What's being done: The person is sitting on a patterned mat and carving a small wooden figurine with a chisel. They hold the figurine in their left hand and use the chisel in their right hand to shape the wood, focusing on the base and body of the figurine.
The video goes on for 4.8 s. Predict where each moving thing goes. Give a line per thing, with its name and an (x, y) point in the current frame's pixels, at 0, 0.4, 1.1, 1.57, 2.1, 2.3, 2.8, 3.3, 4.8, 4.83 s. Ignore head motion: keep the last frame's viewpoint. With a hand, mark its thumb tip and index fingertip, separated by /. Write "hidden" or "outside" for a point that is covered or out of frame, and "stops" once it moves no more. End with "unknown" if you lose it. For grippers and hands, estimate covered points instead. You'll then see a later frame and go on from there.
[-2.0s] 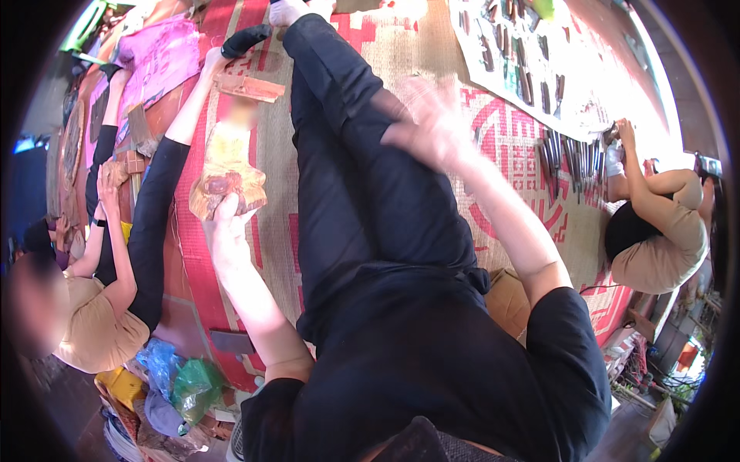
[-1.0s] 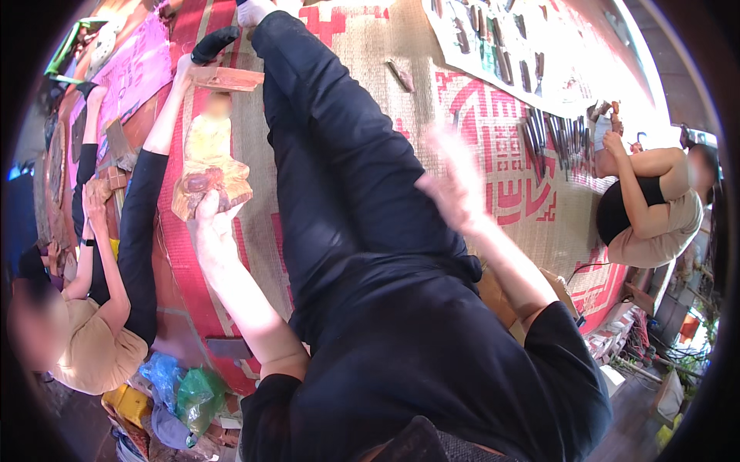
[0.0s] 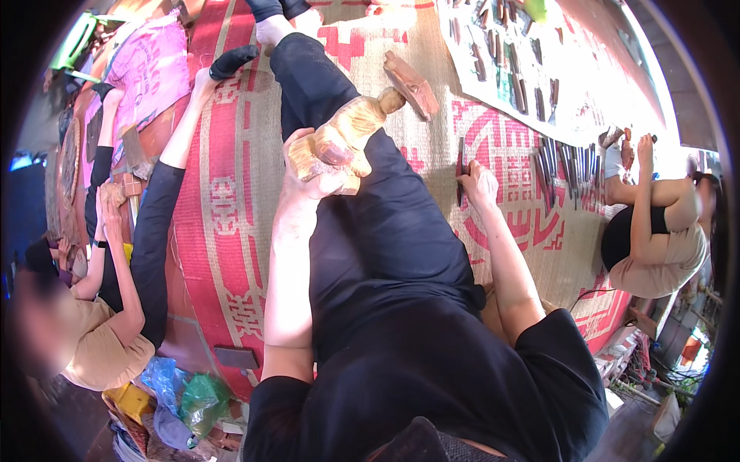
carved wooden figurine: (353, 129) (328, 128) (324, 107) (339, 83) (382, 67) (381, 72) (377, 76) (373, 80) (383, 93) (383, 93)
flat dark metal chisel: (460, 171) (469, 160) (464, 134) (459, 127) (461, 127) (454, 124) (443, 125) (463, 132) (441, 130) (441, 131)
left hand: (341, 173)/(310, 130) (301, 184)/(305, 145) (263, 156)/(311, 126) (275, 136)/(311, 104) (320, 113)/(359, 87) (322, 118)/(362, 91) unknown
right hand: (460, 176)/(471, 174) (465, 166)/(470, 166) (456, 138)/(464, 134) (456, 129)/(462, 130) (458, 130)/(464, 131) (453, 136)/(458, 134) (445, 143)/(448, 141) (455, 141)/(459, 135) (414, 134)/(411, 118) (416, 135)/(411, 118)

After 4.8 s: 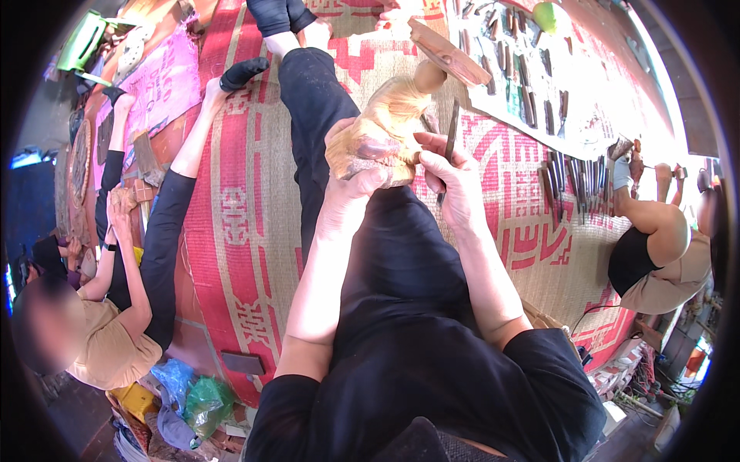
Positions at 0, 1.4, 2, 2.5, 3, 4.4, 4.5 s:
carved wooden figurine: (391, 113) (363, 141) (363, 153) stops
flat dark metal chisel: (449, 150) (474, 171) (433, 163) (417, 155) (410, 154) (425, 167) (421, 169)
left hand: (379, 173)/(358, 124) (372, 197)/(320, 147) (368, 207)/(325, 158) (366, 206)/(324, 166) (365, 206)/(324, 167) (367, 203)/(326, 159) unknown
right hand: (423, 155)/(419, 137) (446, 175)/(454, 165) (406, 174)/(411, 162) (388, 173)/(393, 169) (387, 171)/(390, 165) (380, 187)/(386, 182) (383, 189)/(387, 184)

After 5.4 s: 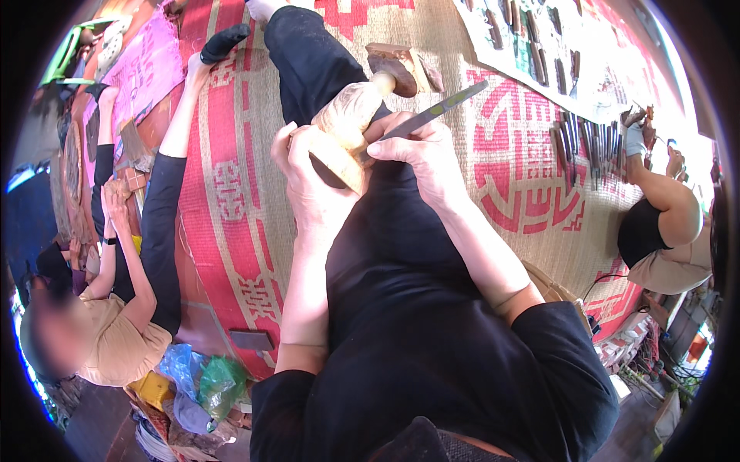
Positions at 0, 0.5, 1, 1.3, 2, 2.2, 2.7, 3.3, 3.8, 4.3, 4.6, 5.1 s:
flat dark metal chisel: (421, 119) (410, 120) (415, 109) (409, 115) (412, 112) (413, 104) (418, 102) (422, 102) (430, 102) (420, 110) (422, 112) (418, 105)
right hand: (375, 151)/(377, 146) (372, 151)/(373, 144) (370, 146)/(375, 139) (370, 148)/(377, 141) (374, 142)/(378, 134) (371, 136)/(378, 129) (372, 136)/(385, 135) (372, 137)/(384, 134) (376, 134)/(387, 131) (377, 140)/(382, 135) (380, 141)/(388, 133) (376, 143)/(388, 138)

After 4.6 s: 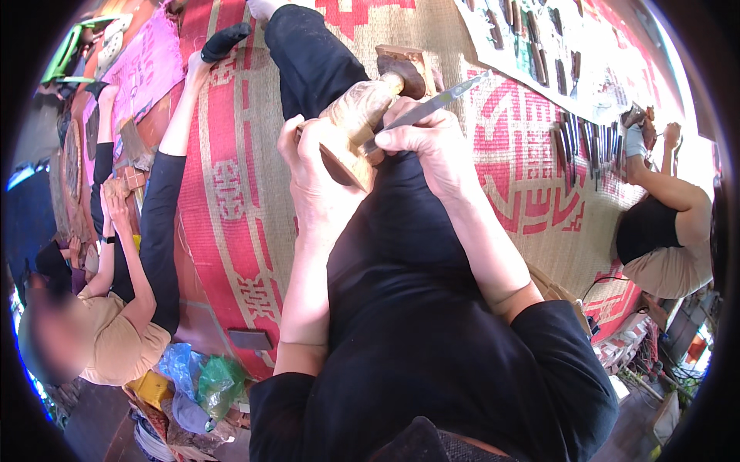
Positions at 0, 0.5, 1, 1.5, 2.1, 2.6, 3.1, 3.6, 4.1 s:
carved wooden figurine: (363, 111) (360, 110) (359, 108) (355, 108) (351, 107) (349, 105) (354, 105) stops
flat dark metal chisel: (422, 111) (418, 104) (435, 110) (429, 118) (424, 120) (437, 125) (443, 152) (451, 138) (442, 161)
right hand: (379, 140)/(388, 132) (376, 142)/(387, 137) (381, 143)/(395, 137) (382, 147)/(379, 136) (379, 147)/(376, 134) (379, 147)/(376, 132) (375, 153)/(384, 147) (387, 148)/(389, 140) (377, 154)/(388, 147)

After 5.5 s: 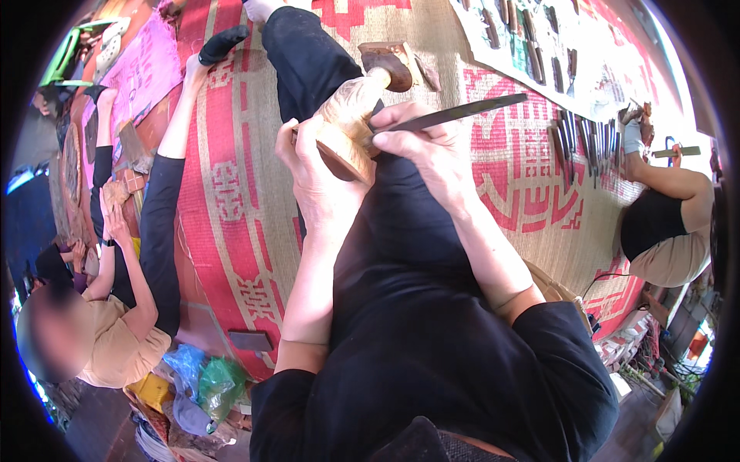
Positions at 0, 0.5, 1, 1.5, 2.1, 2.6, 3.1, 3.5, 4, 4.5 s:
flat dark metal chisel: (445, 115) (442, 117) (459, 114) (444, 121) (468, 125) (433, 116) (425, 113) (418, 114) (420, 102) (428, 103)
left hand: (367, 161)/(314, 115) (370, 162)/(318, 118) (370, 165)/(314, 119) (370, 161)/(314, 118) (371, 164)/(313, 118) (377, 186)/(293, 118) (368, 179)/(303, 124) (371, 185)/(308, 132) stops
right hand: (385, 135)/(385, 126) (375, 138)/(383, 130) (394, 134)/(391, 123) (385, 147)/(383, 138) (398, 135)/(398, 126) (382, 140)/(380, 133) (382, 139)/(390, 134) (375, 146)/(381, 136) (377, 141)/(382, 128) (379, 139)/(382, 130)

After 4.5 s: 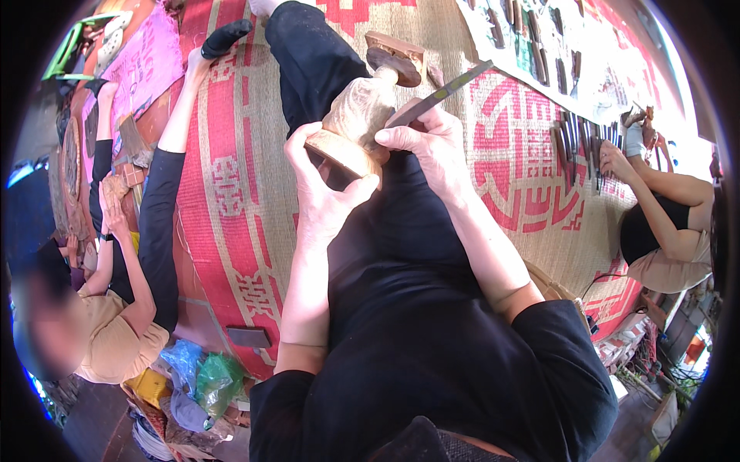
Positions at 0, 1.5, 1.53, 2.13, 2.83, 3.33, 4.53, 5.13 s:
flat dark metal chisel: (434, 99) (433, 96) (429, 99) (431, 92) (424, 85) (415, 85) (409, 76) (422, 71)
left hand: (377, 180)/(314, 125) (383, 185)/(330, 128) stops
right hand: (383, 135)/(386, 125) (387, 129)/(391, 115) (386, 133)/(388, 119) (386, 124)/(392, 118) (380, 121)/(390, 115) (375, 127)/(383, 125) (372, 121)/(381, 122) (374, 112)/(380, 110)

